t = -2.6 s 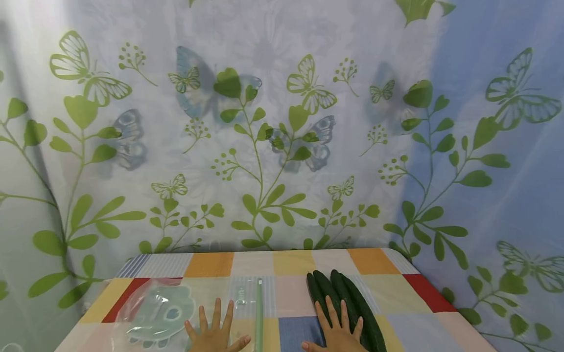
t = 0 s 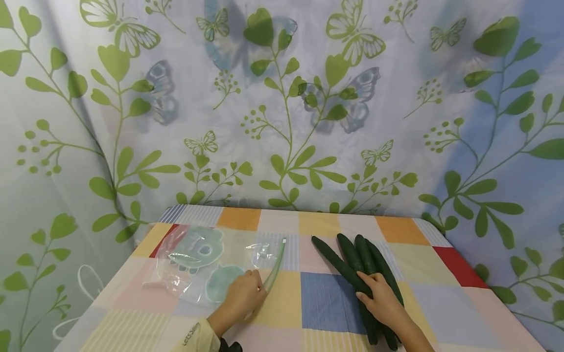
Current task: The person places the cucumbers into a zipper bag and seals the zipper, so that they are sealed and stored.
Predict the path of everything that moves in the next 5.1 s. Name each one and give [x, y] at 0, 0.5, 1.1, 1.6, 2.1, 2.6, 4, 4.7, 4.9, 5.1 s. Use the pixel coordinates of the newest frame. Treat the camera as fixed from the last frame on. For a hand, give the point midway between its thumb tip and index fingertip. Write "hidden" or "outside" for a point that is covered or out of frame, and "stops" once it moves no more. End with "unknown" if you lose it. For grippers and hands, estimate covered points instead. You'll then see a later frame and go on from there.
dark green cucumber: [342, 268] [342, 263] [330, 263] [305, 262] [271, 247] [259, 242] [254, 258] [249, 252] [244, 255] [241, 250]
left hand: [263, 290] [256, 283] [253, 280] [255, 280] [268, 280] [277, 283] [279, 293] [280, 286] [281, 289] [284, 293]
right hand: [362, 286] [368, 280] [360, 272] [333, 268] [300, 252] [289, 245] [295, 270] [288, 257] stops

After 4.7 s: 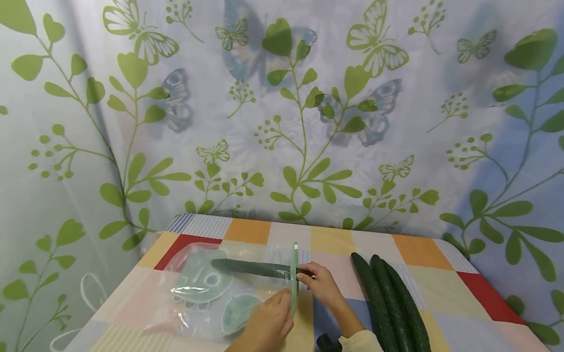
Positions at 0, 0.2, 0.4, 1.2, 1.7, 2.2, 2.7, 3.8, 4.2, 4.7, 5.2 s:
dark green cucumber: [260, 269] [255, 272] [252, 266] [243, 271] stops
dark green cucumber: [375, 300] [375, 300] [375, 300] [375, 300] [375, 300] [375, 300] [378, 299] [375, 295] [348, 300] [309, 310] [250, 284]
left hand: [292, 308] [293, 312] [296, 316] [286, 324] [280, 325] [280, 325] [277, 323] [276, 321] stops
right hand: [300, 274] [298, 277] [296, 274] [294, 284] [303, 284] [379, 328] [387, 338] [429, 306] [411, 310] [365, 311] [296, 293]

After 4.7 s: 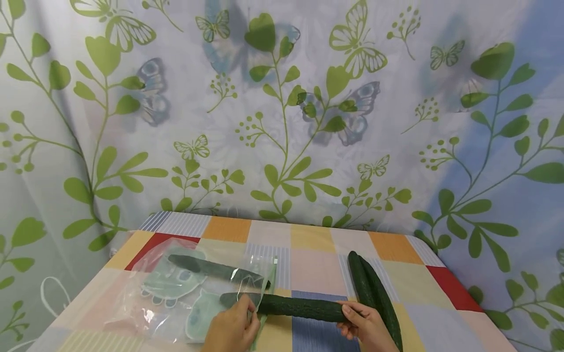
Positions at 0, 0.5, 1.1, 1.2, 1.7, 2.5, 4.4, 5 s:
dark green cucumber: [289, 307] [230, 283] [212, 281] [211, 280] [212, 283] [212, 283] [201, 279] [201, 279]
right hand: [342, 305] [276, 291] [259, 288] [259, 288] [263, 296] [280, 302] [340, 318] unknown

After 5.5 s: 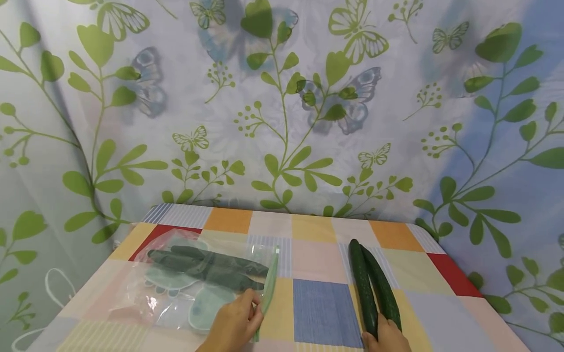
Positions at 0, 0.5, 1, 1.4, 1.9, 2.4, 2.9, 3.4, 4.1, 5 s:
dark green cucumber: [365, 289] [370, 286] [377, 283] [356, 285] [338, 290] [312, 297] [274, 289] [236, 281] [210, 279] [198, 281]

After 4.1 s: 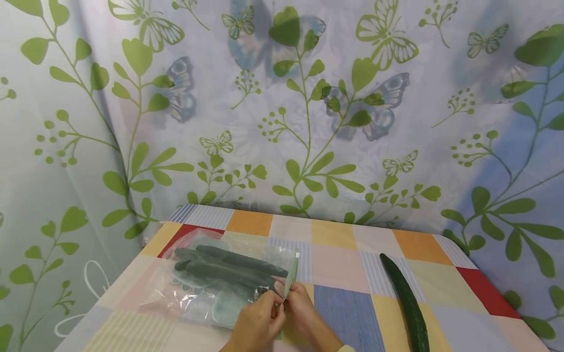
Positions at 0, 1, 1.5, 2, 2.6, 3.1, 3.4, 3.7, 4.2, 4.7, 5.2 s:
dark green cucumber: [234, 280] [222, 281] stops
dark green cucumber: [408, 300] [408, 300] [408, 300] [408, 300] [408, 300] [408, 300] [422, 308] [422, 309] [415, 287] [384, 297] [359, 314]
right hand: [275, 282] [265, 296] unknown

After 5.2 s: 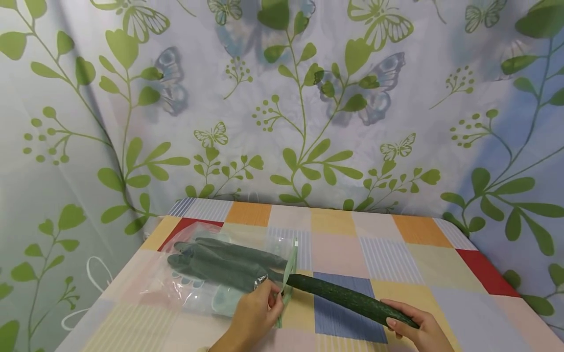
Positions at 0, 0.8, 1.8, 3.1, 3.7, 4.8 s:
dark green cucumber: [348, 298] [322, 299] [293, 290] [235, 284] [216, 282] [222, 283]
right hand: [389, 308] [366, 309] [337, 298] [292, 288] [264, 279] [292, 296]

